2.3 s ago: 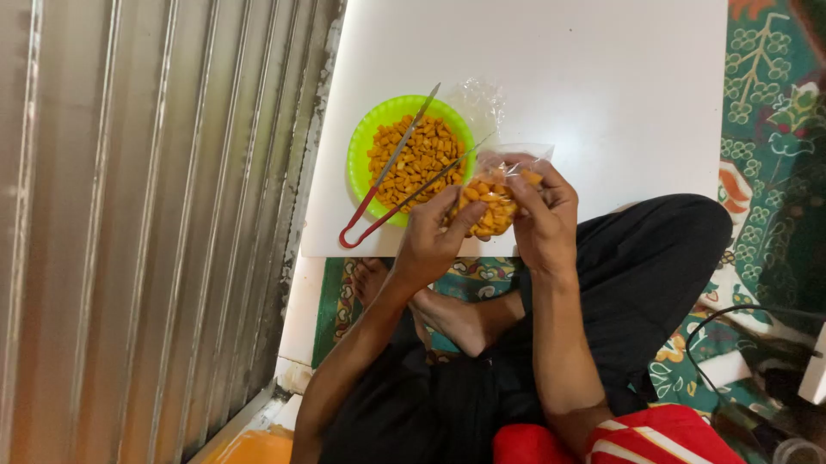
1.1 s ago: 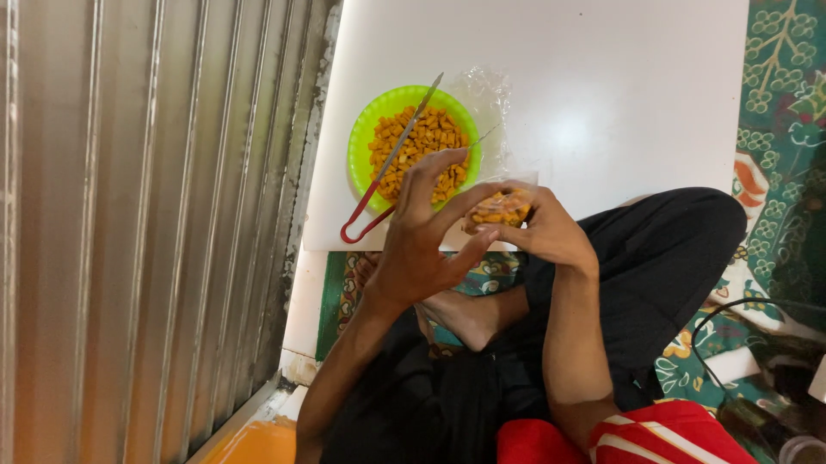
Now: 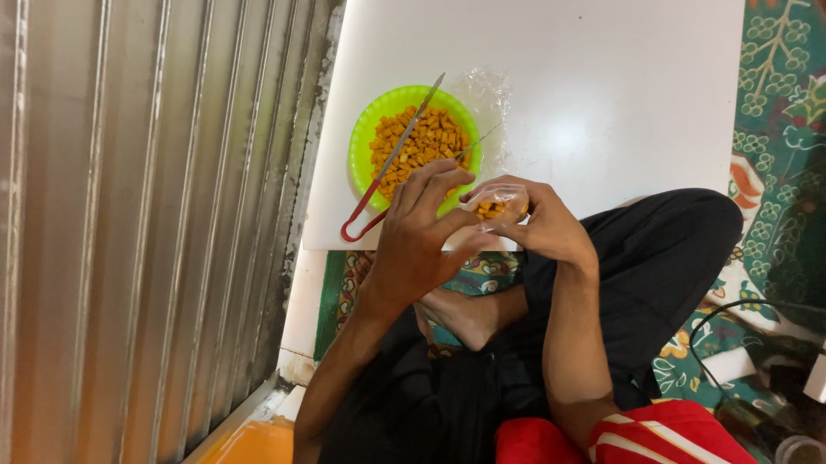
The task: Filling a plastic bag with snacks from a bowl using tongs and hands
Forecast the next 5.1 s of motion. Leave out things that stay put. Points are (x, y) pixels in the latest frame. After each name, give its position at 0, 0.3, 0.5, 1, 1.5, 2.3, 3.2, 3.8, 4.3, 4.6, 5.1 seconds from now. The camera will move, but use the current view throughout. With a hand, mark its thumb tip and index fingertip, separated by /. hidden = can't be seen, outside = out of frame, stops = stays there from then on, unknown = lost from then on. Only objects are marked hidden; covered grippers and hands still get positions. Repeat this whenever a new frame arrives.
clear plastic bag of orange snacks: (497, 206) (499, 214) (489, 217) (479, 209) (491, 209) (507, 193) (532, 181) (513, 195) (502, 200) (492, 205) (488, 205)
red-handled metal tongs: (399, 169) (399, 169) (399, 169) (399, 169) (399, 169) (399, 169) (321, 212) (344, 157) (353, 155) (347, 159) (333, 155)
left hand: (499, 233)/(475, 222) (487, 225)/(484, 223) (481, 219)/(484, 206) (489, 222)/(486, 218) (464, 223)/(475, 224) (459, 179)/(403, 111) (379, 215)/(366, 179) (393, 171)/(389, 175) (405, 171)/(401, 175) (402, 170)/(398, 177) (398, 161)/(400, 171)
right hand: (473, 227)/(469, 195) (470, 237)/(464, 208) (473, 239)/(469, 218) (467, 234)/(457, 209) (471, 233)/(469, 205) (482, 215)/(480, 190) (483, 209)/(500, 180) (464, 231)/(485, 205) (464, 235)/(476, 206) (457, 237)/(467, 208) (447, 238)/(461, 209)

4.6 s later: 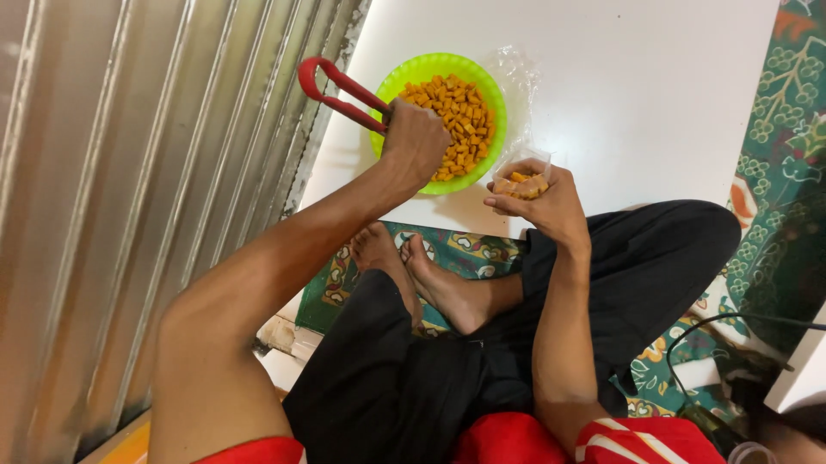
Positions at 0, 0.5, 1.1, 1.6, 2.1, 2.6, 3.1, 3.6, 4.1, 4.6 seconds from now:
clear plastic bag of orange snacks: (521, 182) (516, 181) (501, 179) (504, 178) (512, 174) (514, 174) (514, 173) (503, 176) (501, 178) (520, 167)
red-handled metal tongs: (376, 115) (363, 107) (339, 113) (360, 127) (336, 126) (350, 129) (336, 118) (313, 108) (352, 129) (344, 125)
left hand: (426, 138)/(421, 144) (426, 127)/(425, 138) (443, 152)/(440, 162) (462, 169)/(460, 176) (432, 134)/(430, 140) (395, 140)/(394, 146) (396, 130)/(392, 132) (415, 135)/(413, 113) (449, 160)/(444, 147) (436, 140)/(425, 128)
right hand: (480, 209)/(495, 183) (470, 209)/(487, 183) (459, 198)/(476, 176) (460, 193)/(474, 171) (462, 190)/(478, 171) (468, 191)/(484, 171) (469, 193)/(486, 172) (465, 189)/(478, 174) (447, 197)/(461, 174) (464, 187)/(483, 165)

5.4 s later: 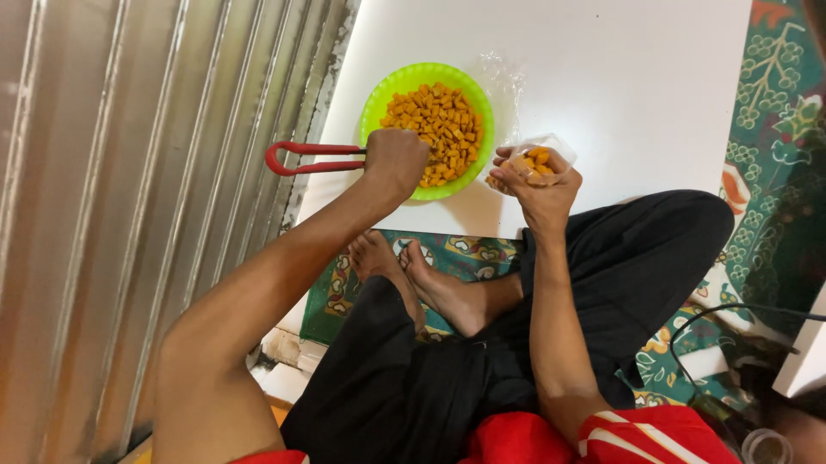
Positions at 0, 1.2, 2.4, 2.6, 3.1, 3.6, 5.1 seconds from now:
clear plastic bag of orange snacks: (534, 165) (515, 166) (504, 172) (521, 179) (513, 175) (523, 181) (541, 175)
red-handled metal tongs: (355, 159) (364, 149) (365, 147) (418, 122) (422, 128) (422, 137) (422, 137)
left hand: (409, 158)/(409, 164) (419, 160)/(417, 167) (467, 163)/(461, 117) (469, 121)/(430, 90) (478, 133)/(420, 70) (535, 141)/(534, 137) (546, 150)/(548, 144)
right hand: (490, 170)/(516, 154) (475, 181)/(495, 162) (465, 187)/(480, 160) (488, 192)/(501, 160) (474, 187)/(492, 142) (511, 189)/(529, 130) (583, 155)/(566, 148)

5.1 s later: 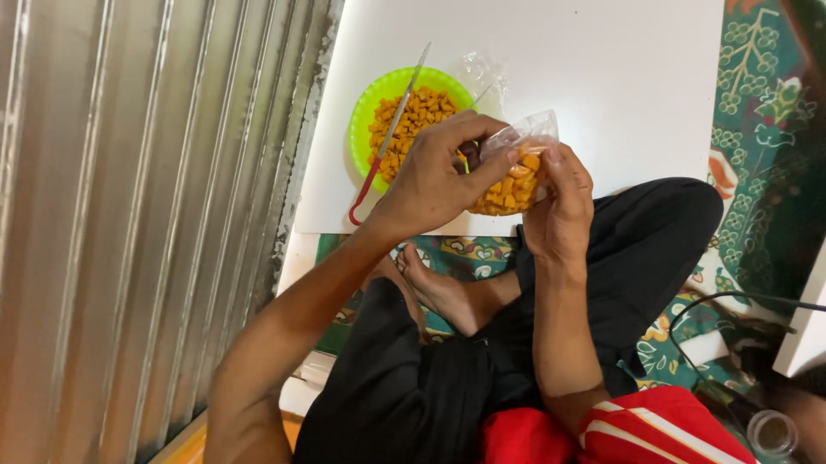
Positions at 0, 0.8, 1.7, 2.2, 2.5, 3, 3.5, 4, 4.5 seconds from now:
clear plastic bag of orange snacks: (514, 174) (524, 152) (519, 176) (517, 179) (514, 171) (507, 178) (508, 177) (509, 167) (526, 162)
left hand: (514, 150)/(516, 144) (520, 137)/(517, 127) (515, 169)/(515, 182) (514, 159)/(509, 146) (504, 152)/(503, 149) (498, 145)/(484, 159) (506, 150)/(493, 156) (492, 143)/(491, 148) (528, 184)/(510, 158)
right hand: (554, 152)/(537, 146) (559, 146)/(552, 139) (538, 150)/(526, 145) (533, 154)/(528, 150) (530, 143)/(521, 142) (517, 142)/(507, 146) (527, 145)/(503, 154) (532, 140)/(510, 136) (548, 140)/(528, 135)

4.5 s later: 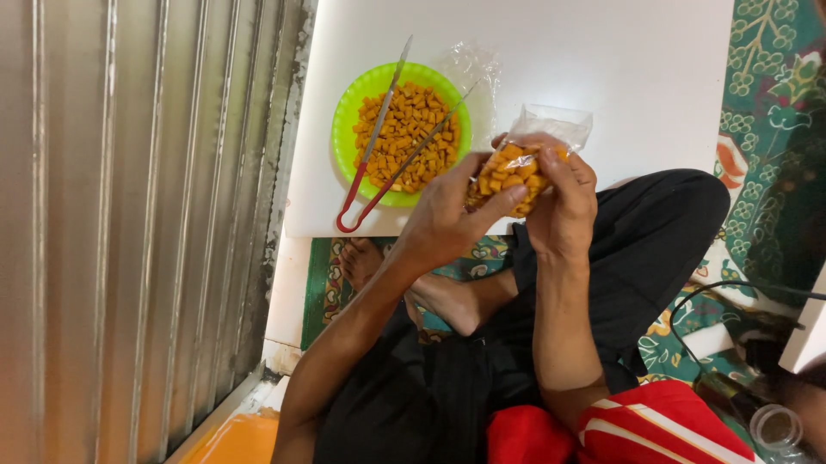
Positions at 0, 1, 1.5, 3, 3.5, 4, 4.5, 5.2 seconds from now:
clear plastic bag of orange snacks: (523, 168) (525, 171) (535, 184) (536, 166) (536, 160) (527, 155) (523, 157) (520, 160)
left hand: (523, 194)/(505, 163) (523, 201)/(508, 179) (520, 201)/(525, 188) (513, 197)/(504, 185) (520, 195)/(511, 174) (519, 194)/(503, 169) (520, 194)/(510, 181) (516, 190)/(504, 177)
right hand: (545, 143)/(525, 137) (580, 147)/(530, 145) (566, 145)/(532, 130) (577, 142)/(555, 115) (581, 144)/(559, 114) (573, 142)/(551, 111) (556, 144)/(534, 116) (543, 148)/(522, 118)

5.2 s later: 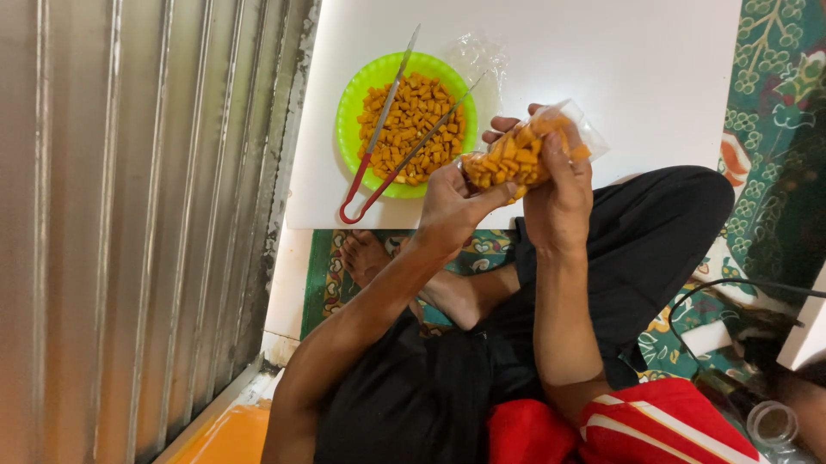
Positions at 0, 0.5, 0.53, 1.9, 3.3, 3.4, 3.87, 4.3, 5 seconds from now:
clear plastic bag of orange snacks: (529, 152) (533, 160) (532, 160) (526, 170) (515, 170) (514, 171) (516, 174) (521, 180) (503, 178)
left hand: (524, 183)/(512, 169) (515, 181)/(504, 171) (516, 179)/(506, 173) (522, 192)/(513, 182) (520, 211)/(502, 202) (532, 209)/(512, 196) (524, 189)/(515, 200) (515, 184)/(504, 211) (525, 203)/(510, 193)
right hand: (554, 139)/(533, 109) (553, 136)/(530, 116) (555, 136)/(530, 116) (543, 141)/(517, 128) (515, 138)/(498, 149) (514, 137)/(495, 148) (516, 143)/(499, 148) (531, 154)/(501, 142) (527, 149)/(491, 153)

